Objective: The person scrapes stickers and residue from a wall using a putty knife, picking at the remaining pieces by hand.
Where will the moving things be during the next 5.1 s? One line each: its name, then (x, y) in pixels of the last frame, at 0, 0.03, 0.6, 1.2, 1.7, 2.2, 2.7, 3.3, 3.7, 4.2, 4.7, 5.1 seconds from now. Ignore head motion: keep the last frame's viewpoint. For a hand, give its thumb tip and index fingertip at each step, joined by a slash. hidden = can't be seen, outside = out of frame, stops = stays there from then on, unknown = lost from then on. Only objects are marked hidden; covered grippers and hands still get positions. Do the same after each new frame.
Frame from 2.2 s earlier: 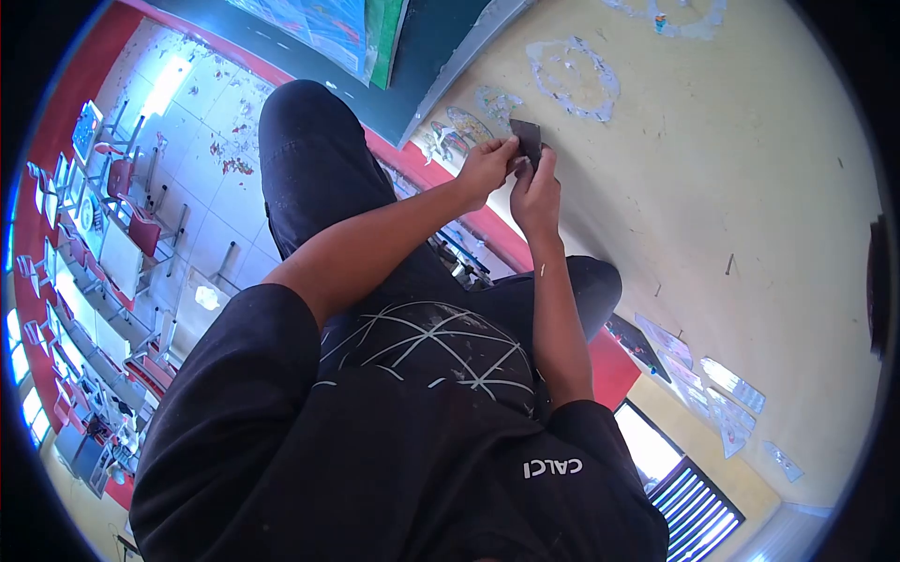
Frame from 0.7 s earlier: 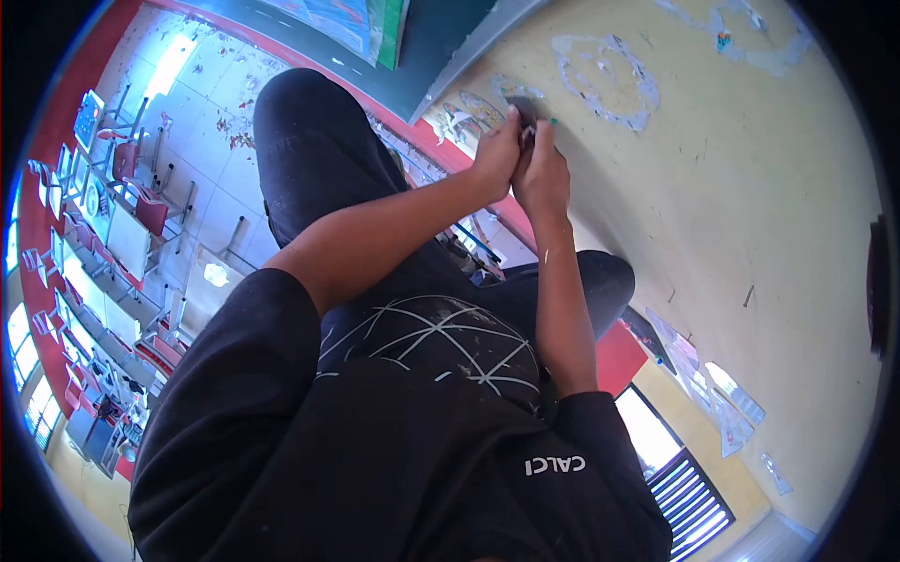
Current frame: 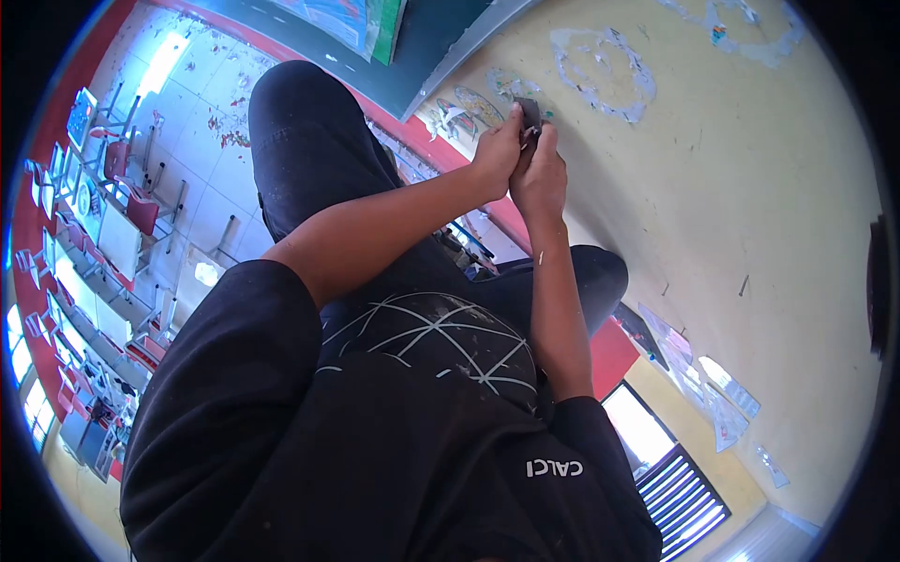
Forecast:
metal putty knife: (529, 118) (530, 118) (531, 120) (514, 112) (508, 104) (493, 95) (514, 111) (512, 114) (511, 116) (510, 108) (510, 110) (494, 115)
left hand: (512, 105)/(534, 126) (512, 104)/(534, 126) (522, 111)/(541, 130) (492, 98)/(498, 95) (495, 101)/(490, 83) (491, 103)/(488, 90) (506, 116)/(497, 93) (502, 117)/(502, 100) (498, 127)/(492, 109) (500, 116)/(491, 88) (503, 123)/(491, 93) (498, 127)/(482, 103)
right hand: (525, 139)/(537, 127) (526, 138)/(536, 126) (526, 146)/(539, 131) (511, 137)/(518, 126) (504, 130)/(515, 124) (499, 122)/(507, 114) (503, 137)/(520, 130) (503, 140)/(515, 127) (520, 146)/(523, 129) (502, 137)/(517, 124) stops

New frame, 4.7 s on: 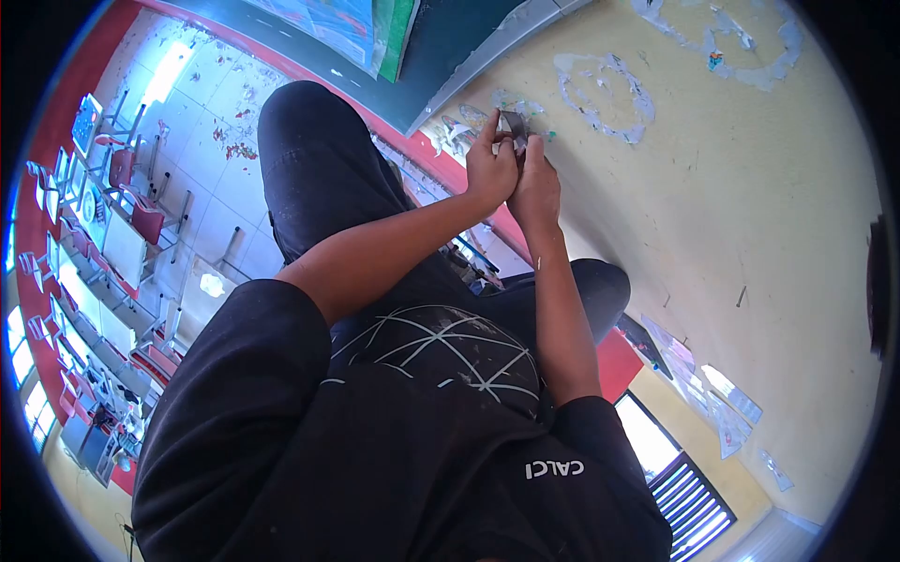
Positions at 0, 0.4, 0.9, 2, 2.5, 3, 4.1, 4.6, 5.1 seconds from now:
metal putty knife: (515, 129) (499, 134) (511, 129) (512, 128) (535, 149) (548, 159) (551, 146) (512, 188) (624, 201)
left hand: (507, 142)/(495, 112) (503, 145)/(487, 122) (514, 143)/(496, 113) (510, 144)/(500, 116) (529, 169)/(527, 138) (514, 144)/(501, 124) (498, 121)/(504, 122) (500, 129)/(486, 144) (569, 216)/(610, 156)
right hand: (511, 156)/(521, 147) (513, 158)/(517, 144) (520, 156)/(524, 146) (514, 155)/(522, 146) (530, 173)/(541, 162) (549, 179)/(554, 165) (550, 169)/(560, 156) (516, 213)/(521, 190) (610, 222)/(619, 213)

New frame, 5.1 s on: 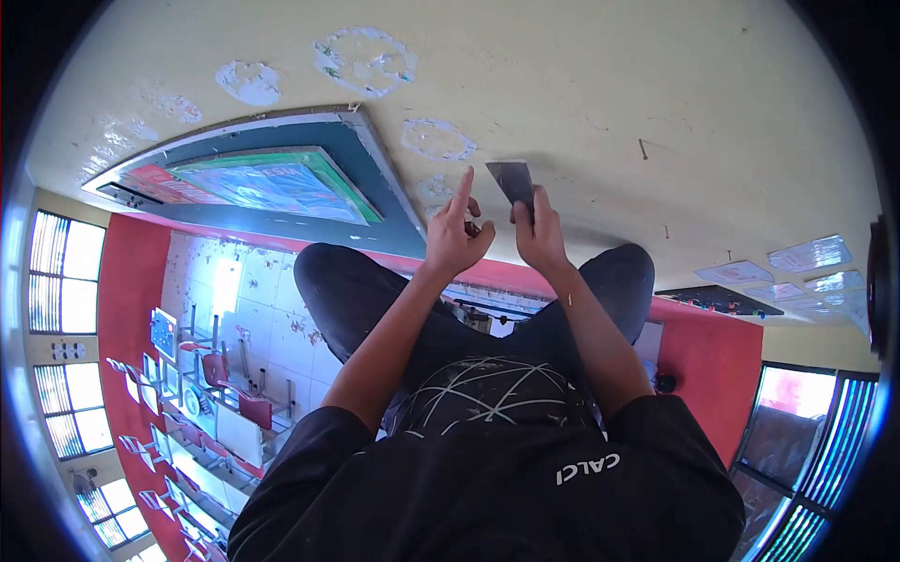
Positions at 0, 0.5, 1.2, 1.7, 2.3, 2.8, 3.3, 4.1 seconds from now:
metal putty knife: (515, 184) (507, 170) (505, 164) (504, 164) (497, 168) (493, 170) (464, 189) (496, 166)
left hand: (486, 224)/(468, 167) (494, 211)/(463, 149) (479, 216)/(468, 151) (482, 217)/(466, 151) (482, 218)/(461, 153) (480, 220)/(457, 153) (460, 216)/(405, 168) (495, 216)/(462, 146)
right hand: (518, 205)/(520, 195) (511, 190)/(515, 181) (520, 185)/(523, 171) (519, 185)/(521, 176) (513, 191)/(513, 179) (509, 195)/(509, 181) (468, 203)/(470, 190) (508, 190)/(511, 180)

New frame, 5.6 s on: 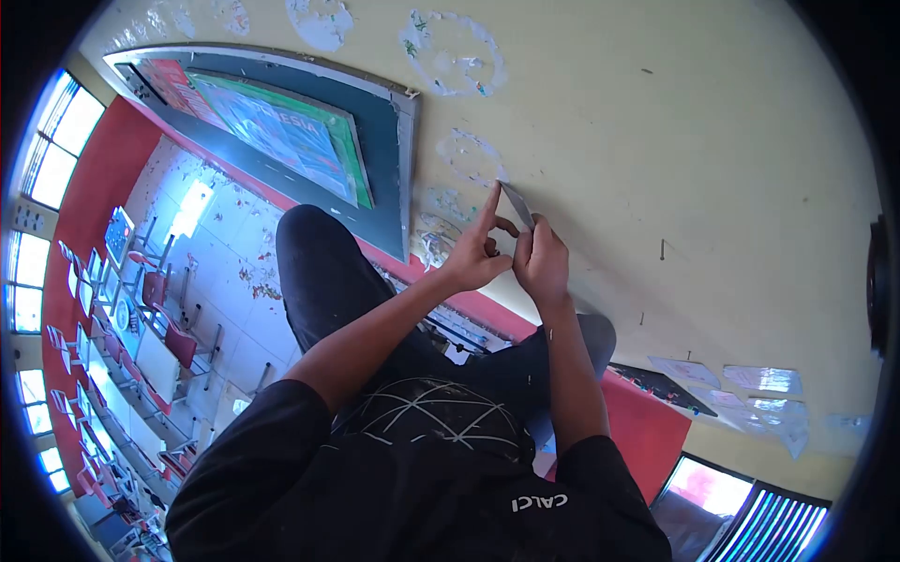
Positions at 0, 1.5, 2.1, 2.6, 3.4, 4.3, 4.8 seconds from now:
metal putty knife: (519, 207) (515, 212) (488, 240) (522, 260) (469, 179) (478, 200) (476, 191)
left hand: (503, 259)/(492, 179) (492, 266)/(490, 183) (464, 231)/(458, 195) (458, 226)/(456, 204) (464, 214)/(439, 156) (454, 193)/(453, 178) (456, 191)/(448, 168)
right hand: (526, 232)/(528, 220) (514, 235)/(515, 226) (494, 260)/(498, 248) (516, 279)/(520, 272) (471, 200)/(475, 196) (467, 215)/(472, 204) (469, 205)/(480, 189)

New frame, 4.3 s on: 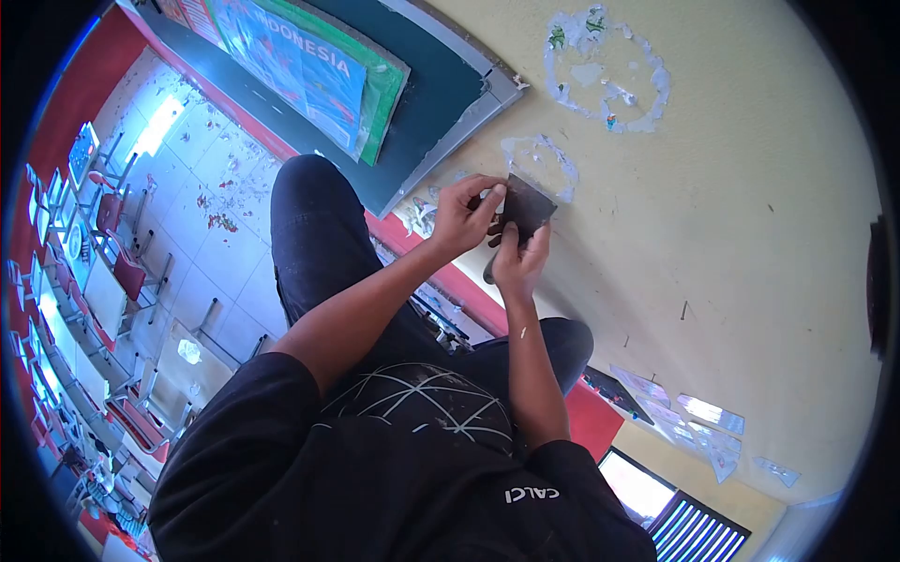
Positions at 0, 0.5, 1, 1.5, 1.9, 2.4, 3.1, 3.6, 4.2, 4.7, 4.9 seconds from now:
left hand: (503, 194)/(504, 175) (505, 191)/(503, 164) (504, 193)/(513, 163) (506, 190)/(510, 160) (503, 203)/(500, 158) (506, 197)/(507, 154) (506, 196)/(513, 159) (510, 211)/(495, 155) (505, 204)/(502, 156) (505, 203)/(509, 161) (505, 202)/(510, 161)
right hand: (511, 220)/(518, 209) (514, 209)/(530, 195) (514, 204)/(533, 189) (520, 204)/(530, 185) (517, 212)/(528, 201) (519, 207)/(540, 187) (518, 204)/(534, 187) (516, 217)/(528, 207) (510, 209)/(528, 193) (511, 207)/(532, 192) (514, 201)/(532, 188)

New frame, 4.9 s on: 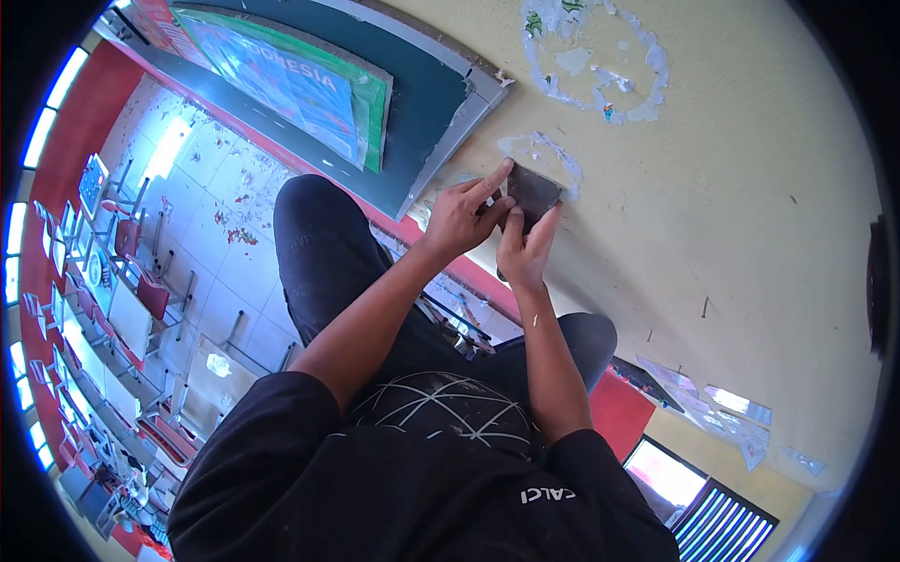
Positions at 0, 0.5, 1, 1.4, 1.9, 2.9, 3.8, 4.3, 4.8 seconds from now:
metal putty knife: (533, 194) (514, 195) (536, 194) (532, 188) (536, 194) (538, 194) (555, 208) (600, 217) (602, 215)
left hand: (509, 204)/(510, 160) (492, 196)/(471, 169) (514, 206)/(506, 155) (504, 203)/(503, 156) (514, 208)/(505, 159) (517, 207)/(505, 155) (521, 215)/(514, 162) (559, 238)/(563, 166) (567, 243)/(566, 169)
right hand: (518, 203)/(536, 187) (500, 200)/(513, 189) (521, 209)/(537, 190) (518, 204)/(532, 190) (521, 210)/(535, 198) (521, 210)/(536, 197) (536, 222)/(552, 213) (588, 232)/(602, 222) (598, 235)/(609, 222)

